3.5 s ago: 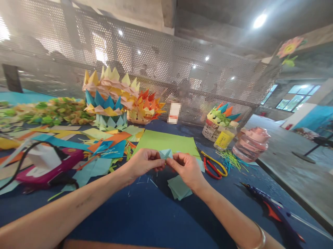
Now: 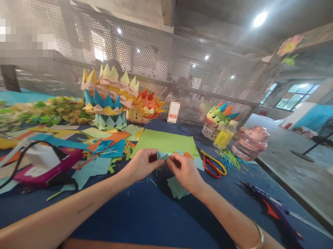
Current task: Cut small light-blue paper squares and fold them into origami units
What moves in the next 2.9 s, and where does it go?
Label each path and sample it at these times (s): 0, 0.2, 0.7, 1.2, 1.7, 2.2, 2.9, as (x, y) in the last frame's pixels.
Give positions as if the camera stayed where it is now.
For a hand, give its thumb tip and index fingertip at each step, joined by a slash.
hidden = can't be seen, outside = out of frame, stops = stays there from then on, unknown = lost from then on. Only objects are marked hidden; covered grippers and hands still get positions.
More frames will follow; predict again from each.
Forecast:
left hand: (165, 161)/(162, 164) (165, 162)/(162, 164) (166, 167)/(166, 166) (167, 162)/(167, 160) (166, 153)/(164, 157) stops
right hand: (167, 161)/(168, 166) (167, 160)/(167, 164) (167, 160)/(168, 166) (166, 160)/(169, 167) (167, 158)/(171, 166) (168, 157)/(169, 163) (172, 157)/(169, 155)

